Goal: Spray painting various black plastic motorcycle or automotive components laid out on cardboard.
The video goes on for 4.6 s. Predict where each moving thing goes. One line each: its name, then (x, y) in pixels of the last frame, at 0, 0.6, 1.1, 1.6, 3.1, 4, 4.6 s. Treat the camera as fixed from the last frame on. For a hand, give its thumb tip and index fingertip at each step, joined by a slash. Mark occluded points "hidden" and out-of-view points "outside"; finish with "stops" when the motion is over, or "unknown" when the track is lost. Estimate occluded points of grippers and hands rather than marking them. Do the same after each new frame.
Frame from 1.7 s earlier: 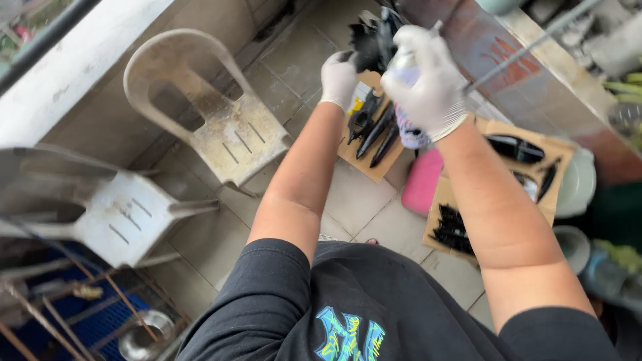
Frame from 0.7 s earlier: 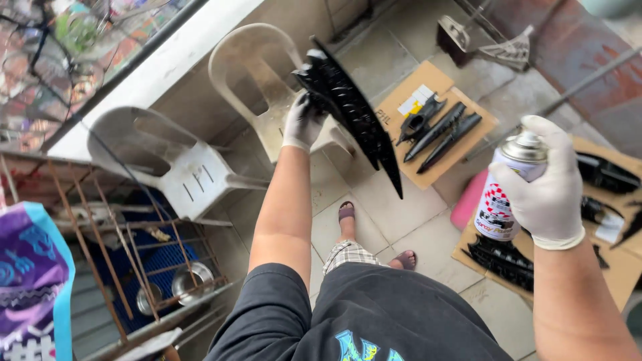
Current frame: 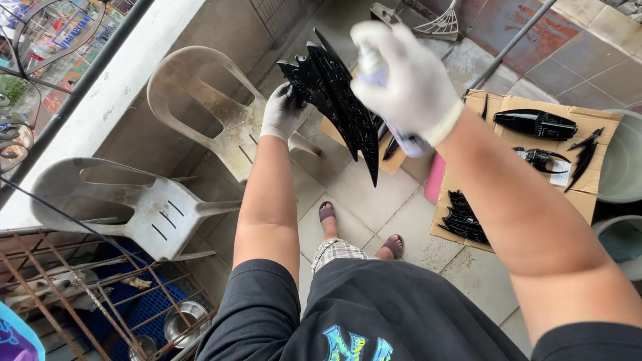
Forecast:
white spray paint can: (391, 100) (391, 122) (411, 93) (394, 104) (424, 148) (427, 93) (398, 94)
black wing-shaped plastic part: (336, 100) (334, 65) (323, 44) (334, 56) (333, 27) (326, 12) (336, 7)
left hand: (296, 85)/(298, 84) (294, 48)/(293, 45) (282, 44)/(280, 37) (293, 45)/(295, 45) (291, 41)/(288, 31) (288, 25)/(290, 24) (294, 26)/(297, 23)
right hand: (364, 79)/(361, 39) (371, 109)/(372, 81) (395, 69)/(417, 9) (376, 84)/(384, 34) (396, 124)/(411, 79) (404, 71)/(413, 33) (381, 81)/(391, 38)

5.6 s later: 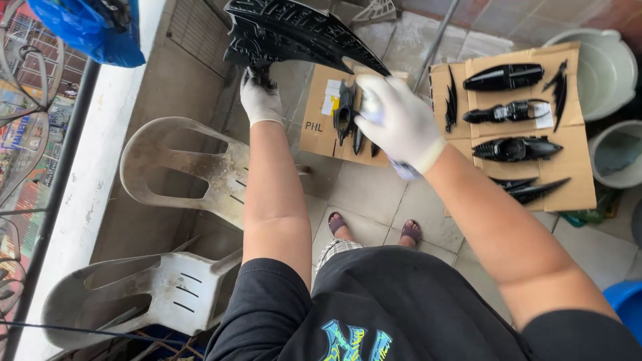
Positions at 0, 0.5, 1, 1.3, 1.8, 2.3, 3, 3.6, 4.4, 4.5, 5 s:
white spray paint can: (386, 130) (354, 112) (388, 128) (420, 144) (330, 144) (181, 79) (431, 197) (421, 192) (405, 188) (401, 182) (369, 148)
black wing-shaped plastic part: (293, 38) (291, 45) (280, 60) (277, 64) (258, 69) (254, 69) (278, 80) (280, 77) (258, 97) (270, 98) (301, 92)
left hand: (258, 69)/(250, 64) (253, 76)/(254, 71) (242, 99)/(238, 93) (244, 107)/(240, 100) (225, 100)/(225, 97) (216, 99)/(218, 91) (244, 114)/(240, 111) (243, 113)/(237, 110) (226, 89)/(230, 86) (239, 88)/(243, 86) (282, 83)/(283, 82)
right hand: (360, 116)/(361, 76) (327, 102)/(328, 64) unknown

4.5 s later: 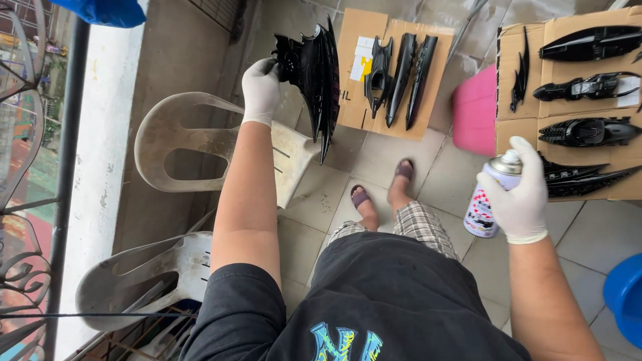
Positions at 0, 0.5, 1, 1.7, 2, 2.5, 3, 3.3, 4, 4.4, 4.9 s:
white spray paint can: (493, 196) (424, 134) (385, 158) (383, 165) (383, 165) (383, 162) (383, 160) (382, 160) (381, 157) (421, 138) (623, 98)
black wing-shaped plastic part: (317, 78) (338, 69) (344, 65) (347, 74) (346, 74) (346, 74) (347, 76) (347, 79) (346, 68) stops
left hand: (278, 66)/(283, 62) (316, 50)/(317, 48) (323, 42)/(328, 42) (329, 49)/(333, 48) (329, 50)/(332, 48) (326, 51)/(333, 49) (323, 55)/(333, 52) (320, 58)/(331, 54) (334, 114)/(336, 114) (324, 179)/(326, 176) (317, 186)/(318, 187)
right hand: (485, 173)/(515, 140) (411, 139)/(429, 115) (375, 163)/(387, 145) (374, 169)/(388, 152) (375, 170)/(389, 153) (375, 165)/(388, 148) (374, 164)/(387, 147) (374, 164)/(387, 146) (371, 164)/(383, 146) (420, 126)/(435, 104) (621, 45)/outside

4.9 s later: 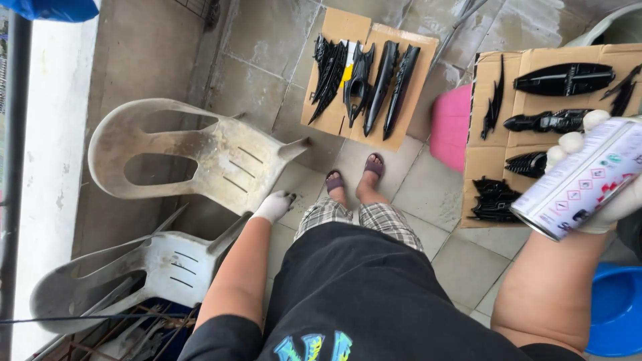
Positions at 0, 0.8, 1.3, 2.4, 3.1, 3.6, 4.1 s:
white spray paint can: (582, 178) (498, 193) (503, 199) (482, 228) (438, 228) (416, 244) (412, 240)
left hand: (293, 200)/(294, 200) (267, 202)/(269, 207) (259, 203)/(262, 205) (279, 203)/(277, 202) (354, 185)/(348, 180) (395, 136)/(380, 130) (389, 131)/(382, 125)
right hand: (586, 125)/(611, 113) (526, 177)/(571, 133) (563, 155)/(596, 112) (504, 191)/(550, 163) (436, 216)/(450, 181) (411, 246)/(417, 225) (404, 246)/(414, 221)

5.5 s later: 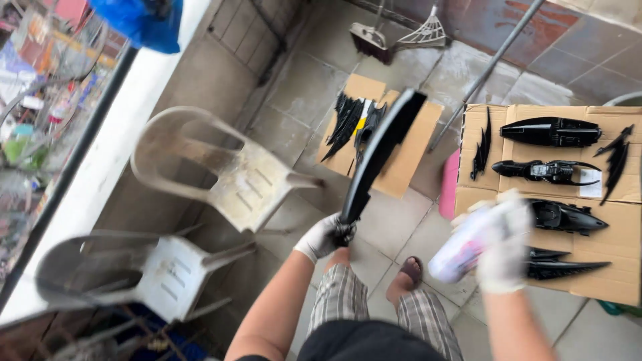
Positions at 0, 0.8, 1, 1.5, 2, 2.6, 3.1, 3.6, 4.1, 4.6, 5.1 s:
white spray paint can: (469, 243) (530, 292) (532, 247) (352, 237) (325, 216) (326, 222) (335, 248) (426, 193) (592, 146) (479, 163) (461, 57)
long curved black plastic part: (381, 152) (347, 153) (342, 139) (397, 109) (377, 118) (399, 113) (453, 118) (398, 152) (367, 145) (339, 94) (339, 95)
left hand: (353, 227)/(354, 219) (332, 262)/(346, 239) (335, 250)/(335, 236) (330, 223)/(328, 214) (297, 214)/(309, 193) (304, 217)/(310, 204) (344, 214)/(354, 190) (331, 228)/(343, 199) (288, 206)/(288, 175) (307, 177)/(307, 157) (312, 176)/(314, 161)
right hand: (480, 223)/(488, 212) (601, 233)/(595, 201) (585, 216)/(601, 180) (372, 223)/(364, 145) (337, 204)/(346, 129) (338, 211)/(342, 132) (333, 241)/(339, 155) (472, 157)/(486, 71) outside (505, 121)/(540, 76) (457, 14)/outside

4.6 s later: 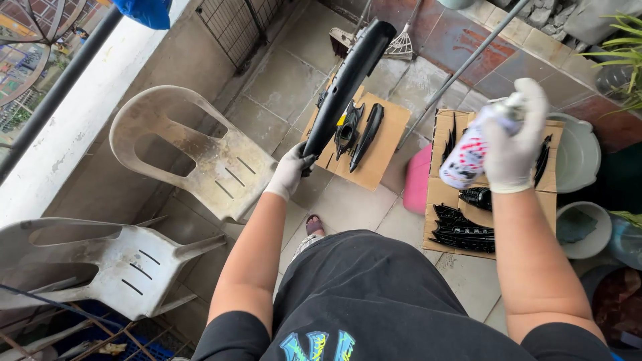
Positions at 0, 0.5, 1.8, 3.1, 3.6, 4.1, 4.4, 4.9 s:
white spray paint can: (480, 143) (469, 64) (499, 147) (529, 106) (508, 100) (486, 108) (486, 120) (480, 98)
long curved black plastic part: (344, 88) (343, 90) (381, 109) (394, 130) (389, 137) (339, 75) (350, 82) (353, 77)
left hand: (312, 161)/(310, 143) (315, 161)/(317, 147) (314, 205)/(336, 202) (329, 205)/(341, 181) (326, 206)/(332, 184) (318, 146)/(318, 136) (323, 150)/(322, 140) (319, 151)/(316, 142)
right hand: (499, 113)/(528, 82) (469, 32)/(493, 1) (518, 124)/(563, 86) (606, 85)/(616, 24) (561, 81)/(584, 28) (487, 84)/(517, 49) (625, 58)/(611, 23) (510, 64)/(532, 34)

